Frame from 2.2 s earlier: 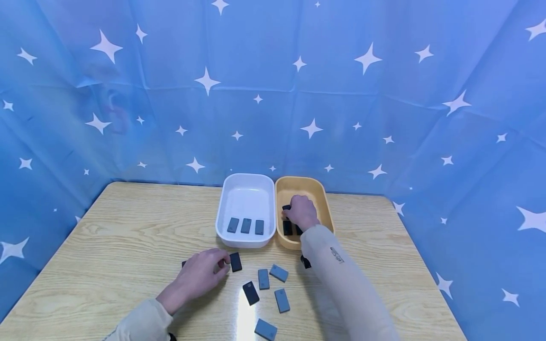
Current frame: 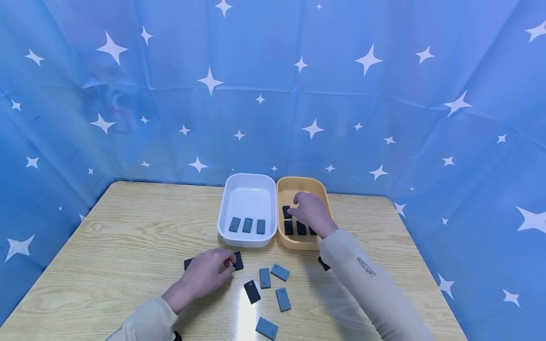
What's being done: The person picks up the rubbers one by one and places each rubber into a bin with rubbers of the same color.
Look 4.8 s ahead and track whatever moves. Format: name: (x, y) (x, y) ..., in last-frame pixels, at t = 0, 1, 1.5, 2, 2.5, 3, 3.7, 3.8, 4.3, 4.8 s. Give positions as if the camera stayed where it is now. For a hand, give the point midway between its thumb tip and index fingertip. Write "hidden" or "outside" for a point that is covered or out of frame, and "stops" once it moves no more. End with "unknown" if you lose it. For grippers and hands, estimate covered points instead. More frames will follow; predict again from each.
left hand: (240, 267) (262, 267) (270, 269) (277, 273) (278, 278) (279, 279) (277, 278) (277, 277) (279, 274) (279, 273)
right hand: (298, 208) (301, 239) (303, 261) (313, 269) (317, 273) stops

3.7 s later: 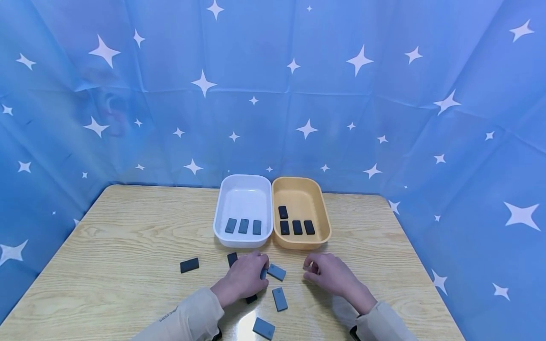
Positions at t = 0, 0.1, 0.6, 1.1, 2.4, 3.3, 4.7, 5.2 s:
blue-gray rubber: (264, 272) (263, 272) (265, 271) (263, 271) (247, 248) (238, 215) hidden hidden
left hand: (273, 277) (273, 277) (275, 274) (275, 273) (259, 247) (250, 217) (248, 207) (246, 207)

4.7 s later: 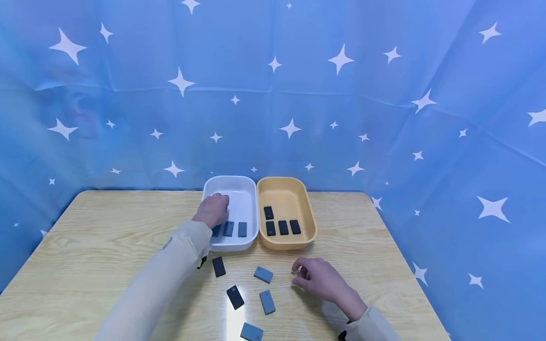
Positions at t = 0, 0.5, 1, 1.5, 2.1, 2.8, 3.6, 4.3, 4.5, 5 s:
left hand: (233, 209) (230, 209) (230, 208) (227, 201) (222, 211) (215, 231) (210, 256) (214, 270) stops
right hand: (299, 277) (300, 278) (301, 278) (298, 278) (293, 276) (291, 276) (288, 276) (285, 275) (283, 275) (273, 276)

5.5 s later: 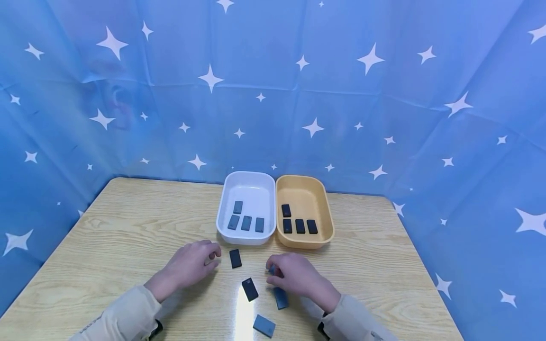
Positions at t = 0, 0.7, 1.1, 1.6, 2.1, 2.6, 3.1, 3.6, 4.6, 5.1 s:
black rubber: (250, 289) (250, 289) (250, 289) (250, 289) (250, 289) (247, 287) (247, 285) (257, 271) (299, 224) (305, 207)
left hand: (225, 260) (223, 261) (225, 262) (224, 262) (225, 262) (224, 263) (225, 263) (227, 263) (234, 265) (239, 266)
right hand: (274, 276) (277, 270) (277, 272) (275, 270) (255, 278) (247, 287) (249, 288) (259, 275) (300, 225) (307, 206)

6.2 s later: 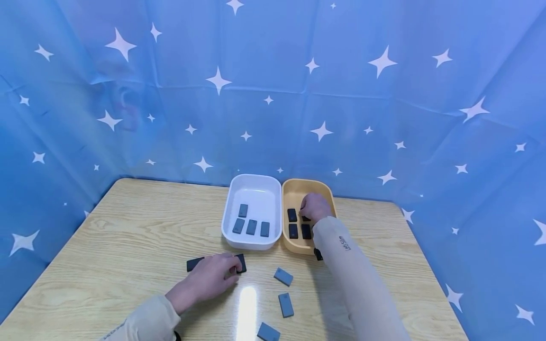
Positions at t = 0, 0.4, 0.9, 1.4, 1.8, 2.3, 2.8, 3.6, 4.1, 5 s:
left hand: (245, 275) (246, 276) (251, 277) (267, 282) (274, 282) (284, 280) (291, 281) (296, 282) (296, 281) (286, 281)
right hand: (308, 213) (308, 213) (310, 207) (312, 214) (309, 230) (313, 264) (316, 278) stops

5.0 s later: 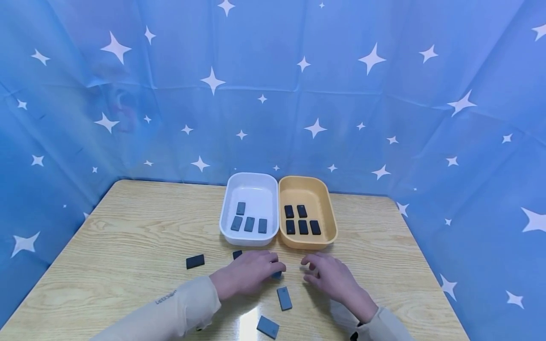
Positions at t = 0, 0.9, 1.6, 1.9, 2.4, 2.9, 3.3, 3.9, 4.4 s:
blue-gray rubber: (276, 274) (265, 269) (256, 237) (251, 220) (249, 208) (251, 203) (254, 203) (255, 207) hidden
left hand: (284, 275) (275, 270) (269, 239) (263, 221) (260, 208) (261, 202) (262, 204) (261, 210) (262, 211)

